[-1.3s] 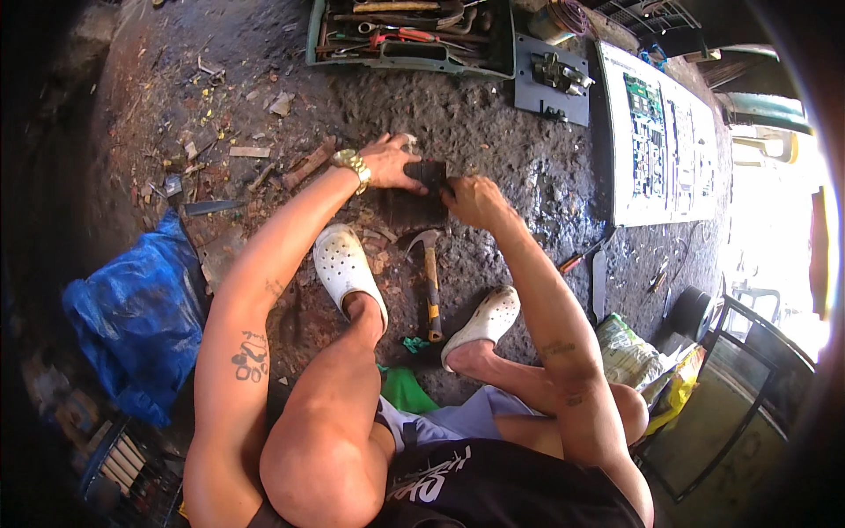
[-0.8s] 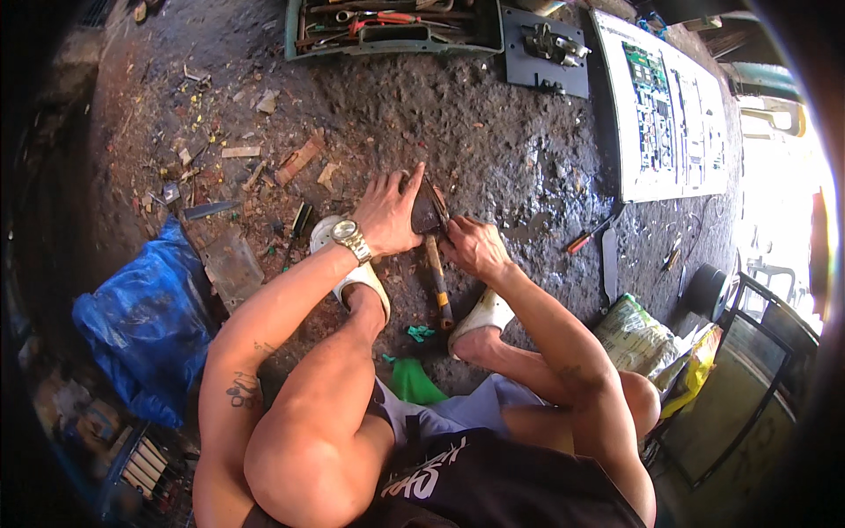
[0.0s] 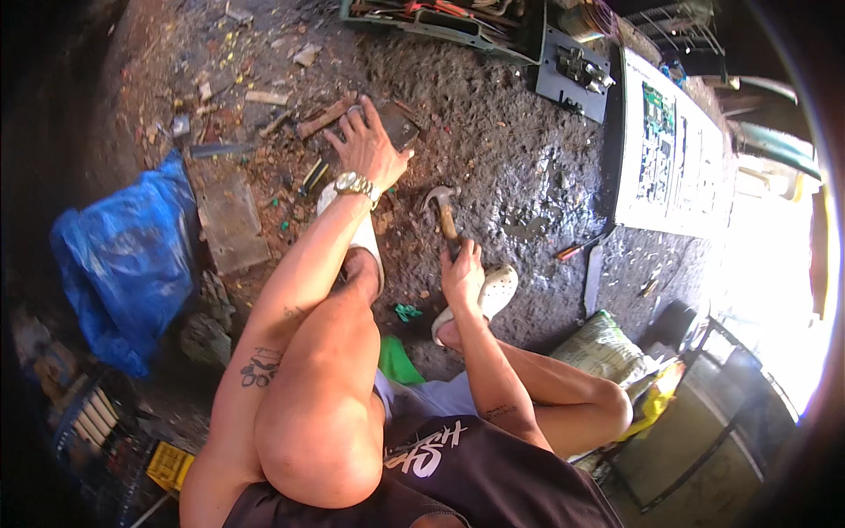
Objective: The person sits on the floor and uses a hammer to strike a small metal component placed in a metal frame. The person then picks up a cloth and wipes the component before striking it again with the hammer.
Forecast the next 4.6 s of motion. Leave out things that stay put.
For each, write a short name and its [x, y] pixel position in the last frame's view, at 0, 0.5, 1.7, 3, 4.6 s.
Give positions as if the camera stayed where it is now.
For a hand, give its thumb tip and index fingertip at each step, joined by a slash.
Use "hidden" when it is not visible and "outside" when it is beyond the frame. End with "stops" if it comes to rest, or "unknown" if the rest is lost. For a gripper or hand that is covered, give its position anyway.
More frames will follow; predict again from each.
claw hammer with yellow and black handle: [449, 230] [462, 156] [441, 158] [495, 143] [510, 227]
dark rusty metal block: [392, 127] [403, 121] [404, 118] [398, 117] [440, 164]
left hand: [405, 152]/[361, 96] [405, 149]/[372, 95] [399, 150]/[372, 92] [398, 148]/[368, 89] [442, 137]/[426, 115]
right hand: [443, 251]/[459, 244] [486, 159]/[501, 153] [469, 159]/[482, 149] [503, 166]/[517, 163] [497, 244]/[510, 241]

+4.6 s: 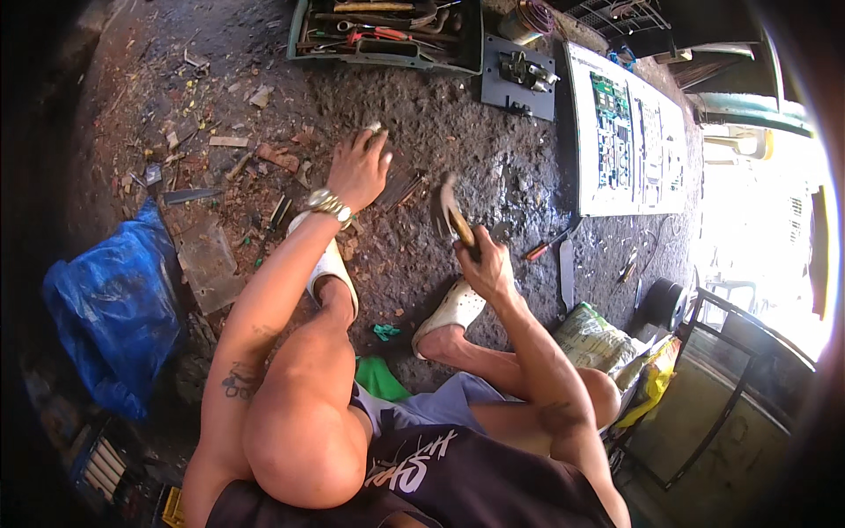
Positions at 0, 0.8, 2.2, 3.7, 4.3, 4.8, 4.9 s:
claw hammer with yellow and black handle: [463, 231] [479, 179] [426, 259] [392, 288] [412, 277] [457, 68] [408, 151]
dark rusty metal block: [395, 181] [392, 180] [385, 186] [340, 163] [359, 143] [362, 138] [364, 136]
left hand: [393, 155]/[377, 137] [395, 131]/[379, 137] [396, 145]/[376, 153] [313, 168]/[299, 154] [340, 106]/[334, 141] [342, 111]/[343, 140] [342, 110]/[343, 138]
right hand: [458, 249]/[472, 245] [473, 209]/[478, 204] [416, 255]/[425, 258] [360, 178]/[377, 144] [397, 273]/[427, 270] [417, 95]/[428, 84] [409, 151]/[427, 141]

